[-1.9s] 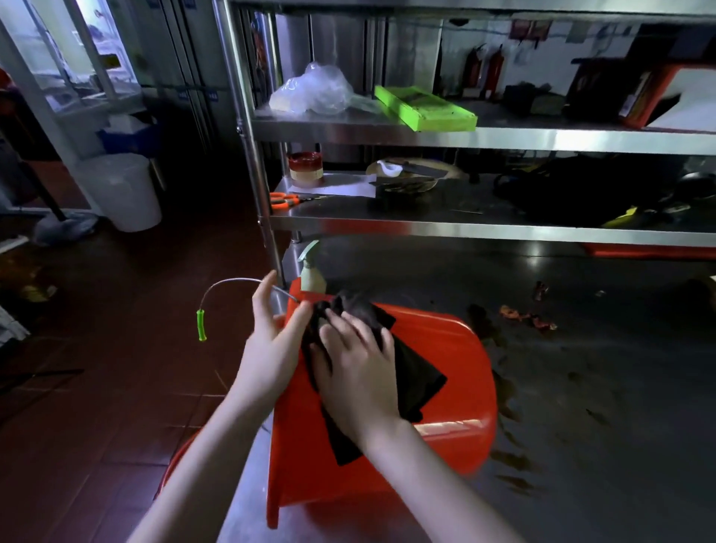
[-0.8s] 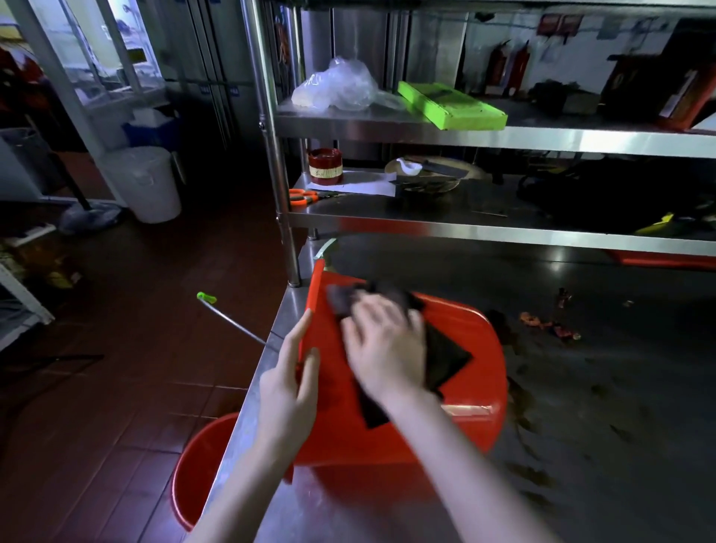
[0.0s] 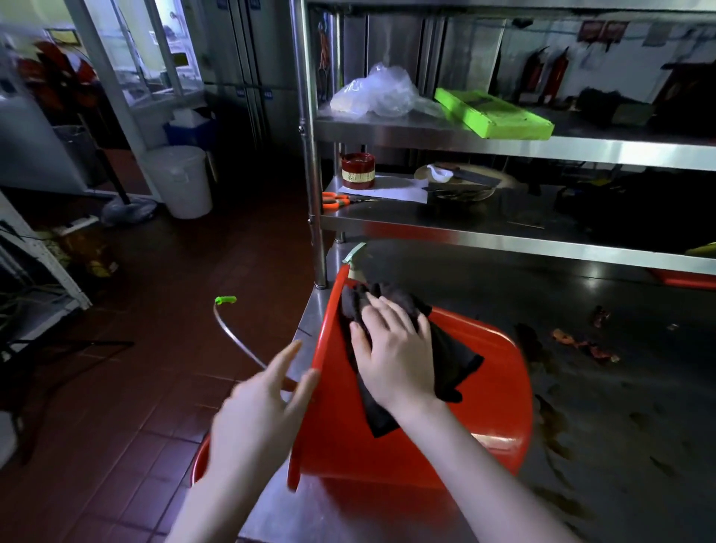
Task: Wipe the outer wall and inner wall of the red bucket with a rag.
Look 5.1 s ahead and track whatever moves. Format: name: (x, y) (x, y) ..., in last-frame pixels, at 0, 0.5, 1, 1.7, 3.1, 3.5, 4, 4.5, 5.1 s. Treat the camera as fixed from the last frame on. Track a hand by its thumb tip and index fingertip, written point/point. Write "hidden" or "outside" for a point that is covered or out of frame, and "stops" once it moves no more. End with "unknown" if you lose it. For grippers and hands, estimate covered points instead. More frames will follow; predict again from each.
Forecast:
red bucket with green-grip wire handle: (412, 394) (430, 407) (414, 380) (410, 381) (422, 411) (418, 418) (413, 408) (423, 405) (432, 409)
black rag: (412, 353) (427, 391) (445, 379) (505, 379) (418, 399) (407, 328) (437, 330) (495, 347) (511, 361)
left hand: (311, 368)/(305, 336) (361, 289)/(372, 293) (359, 311)/(344, 262) (361, 301)/(341, 259) (355, 277)/(353, 290) (346, 326)/(343, 298) (366, 342)/(342, 282) (369, 336)/(356, 275) (364, 383)/(343, 307)
right hand: (358, 325)/(362, 317) (362, 373)/(360, 340) (401, 386)/(389, 347) (491, 363)/(486, 344) (356, 413)/(349, 371) (370, 290)/(360, 290) (410, 294)/(406, 299) (478, 313)/(474, 319) (491, 324)/(489, 337)

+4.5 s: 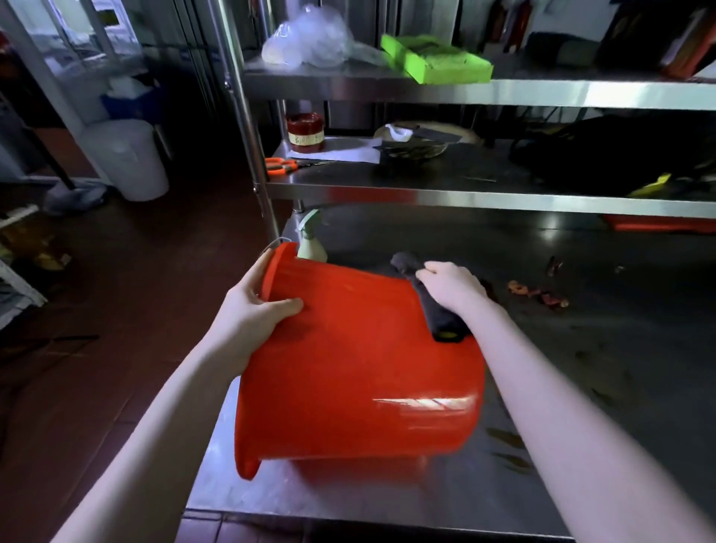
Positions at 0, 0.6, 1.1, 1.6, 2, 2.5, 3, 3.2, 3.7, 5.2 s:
red bucket with green-grip wire handle: (360, 364) (368, 367) (364, 381) (367, 370) (359, 353) (355, 350) (352, 362) (356, 370) (362, 399) (355, 335)
black rag: (441, 302) (456, 314) (364, 341) (361, 310) (381, 336) (415, 339) (382, 284) (355, 316) (350, 362) (402, 294)
left hand: (302, 301)/(282, 239) (299, 348)/(269, 273) (268, 275)/(257, 252) (274, 316)/(270, 269) (274, 297)/(264, 256) (303, 304)/(263, 255) (289, 348)/(248, 294) (271, 329)/(240, 282) (293, 252)/(298, 271) (293, 294)/(264, 242)
right hand: (423, 270)/(421, 276) (435, 280)/(435, 293) (301, 329)/(298, 303) (316, 271)/(311, 261) (335, 351)/(317, 310) (380, 350)/(363, 314) (348, 255)/(347, 261) (297, 290)/(300, 279) (289, 363)/(281, 326) (366, 265)/(367, 253)

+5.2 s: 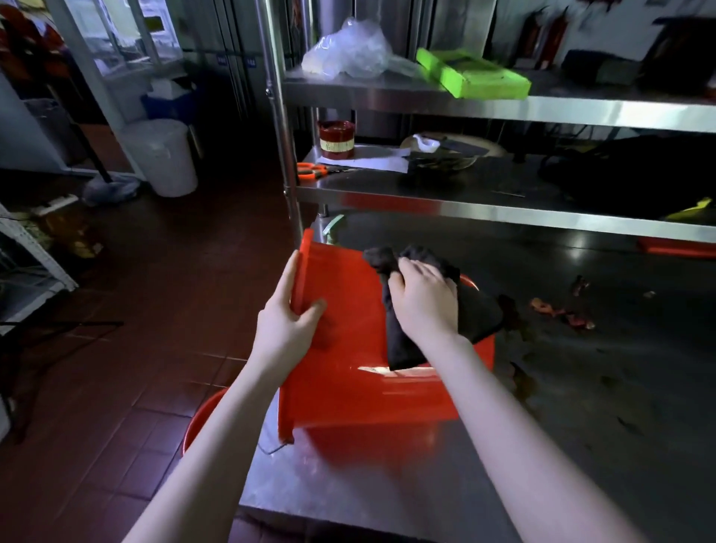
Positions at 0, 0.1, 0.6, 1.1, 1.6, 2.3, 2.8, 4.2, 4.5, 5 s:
red bucket with green-grip wire handle: (380, 341) (377, 339) (383, 349) (376, 394) (389, 392) (382, 378) (389, 392) (375, 382) (377, 371) (389, 380)
black rag: (427, 305) (430, 318) (453, 301) (364, 345) (392, 301) (453, 361) (430, 317) (455, 338) (483, 394) (388, 332)
left hand: (322, 297)/(297, 244) (319, 293)/(296, 242) (314, 334)/(290, 273) (288, 250)/(295, 257) (323, 331)/(307, 285) (321, 322)/(307, 268) (320, 372)/(296, 311) (306, 290)/(316, 276) (314, 275)/(324, 264) (287, 293)/(307, 277)
right hand: (393, 273)/(394, 262) (394, 295)/(394, 277) (438, 267)/(435, 267) (301, 334)/(305, 307) (361, 262)/(355, 256) (418, 350)/(410, 327) (410, 280)/(407, 281) (441, 293)/(438, 302) (473, 390)/(460, 350) (341, 307)/(331, 283)

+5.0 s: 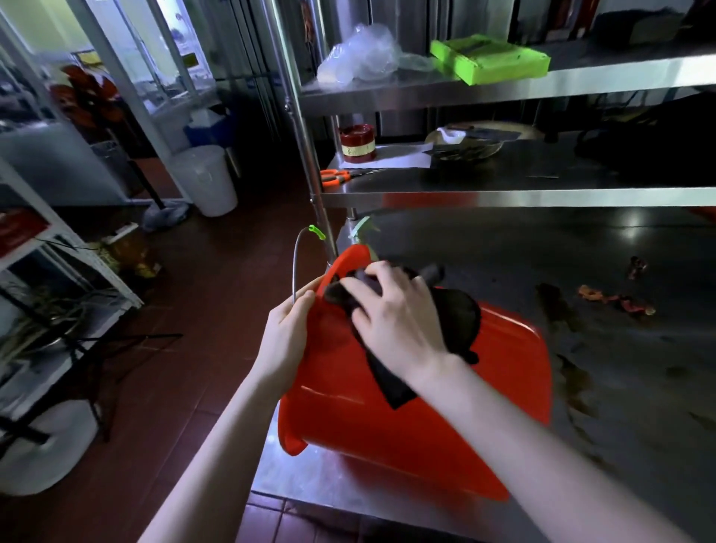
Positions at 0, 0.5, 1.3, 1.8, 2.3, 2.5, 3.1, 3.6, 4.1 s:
red bucket with green-grip wire handle: (416, 375) (417, 368) (420, 376) (427, 371) (438, 389) (437, 403) (445, 378) (445, 375) (440, 409)
black rag: (412, 327) (397, 349) (390, 361) (401, 347) (417, 321) (411, 342) (414, 348) (412, 348) (403, 349)
left hand: (311, 295)/(330, 278) (314, 294)/(333, 278) (306, 311)/(324, 291) (317, 304)/(336, 284) (291, 291)/(250, 249) (347, 259)/(355, 279) (330, 298)/(346, 288) (329, 307)/(343, 290) (323, 284)/(348, 309)
right hand: (363, 305)/(352, 282) (328, 341)/(327, 322) (323, 341)/(322, 325) (337, 323)/(339, 306) (373, 271)/(382, 259) (355, 306)/(361, 286) (354, 324)/(357, 311) (353, 316)/(363, 301) (347, 303)/(360, 285)

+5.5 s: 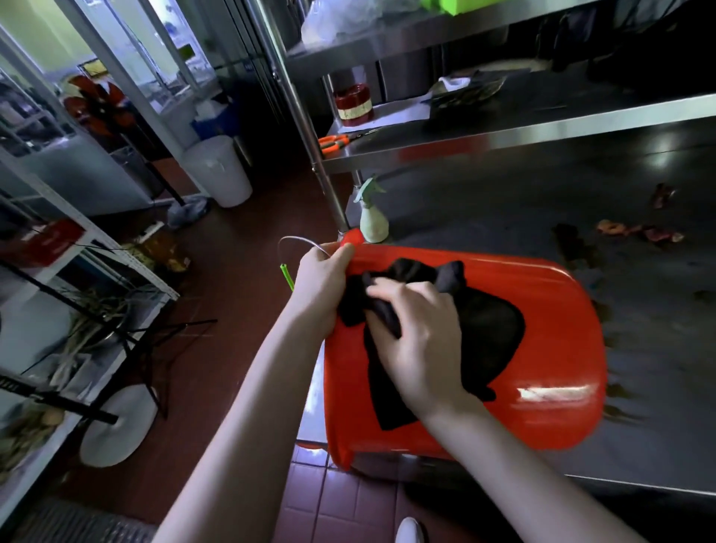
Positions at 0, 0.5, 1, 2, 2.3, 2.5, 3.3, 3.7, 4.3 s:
red bucket with green-grip wire handle: (461, 353) (472, 326) (472, 323) (492, 341) (485, 323) (491, 331) (488, 342) (490, 352) (466, 322)
black rag: (439, 334) (445, 292) (442, 303) (454, 290) (456, 308) (453, 282) (446, 304) (447, 290) (473, 305)
left hand: (355, 248)/(361, 256) (359, 268)/(361, 252) (351, 272)/(357, 257) (366, 252)/(385, 234) (361, 258)/(370, 234) (370, 270)/(372, 247) (358, 280)/(356, 248) (373, 278)/(373, 249) (378, 223)/(371, 213)
right hand: (370, 306)/(373, 290) (381, 256)/(390, 243) (374, 276)/(380, 264) (395, 244)/(403, 229) (387, 284)/(391, 271) (394, 241)/(403, 226) (377, 268)/(386, 248) (385, 245)/(394, 231) (452, 254)/(455, 221)

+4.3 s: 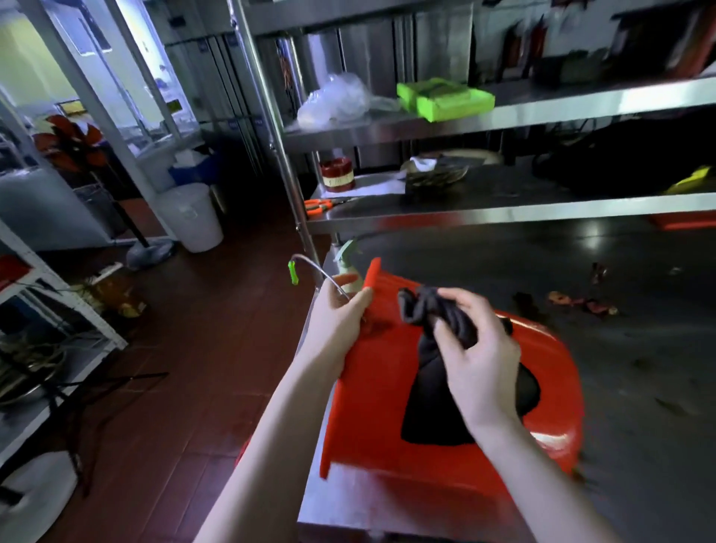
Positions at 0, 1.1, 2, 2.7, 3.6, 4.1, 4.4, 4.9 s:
red bucket with green-grip wire handle: (447, 386) (382, 331) (369, 337) (363, 327) (370, 323) (367, 323) (366, 318) (353, 321)
black rag: (456, 372) (462, 390) (452, 221) (481, 229) (451, 222) (517, 312) (476, 247) (498, 284)
left hand: (368, 289)/(361, 279) (348, 219)/(334, 245) (273, 245)/(285, 232) (359, 177)/(357, 184) (360, 169)/(358, 177) stops
right hand: (437, 323)/(440, 294) (440, 335)/(437, 317) (425, 178)/(419, 143) (436, 193)/(433, 174) (397, 182)/(391, 163) (482, 269)/(487, 259) (445, 199)/(445, 183) (474, 244)/(474, 233)

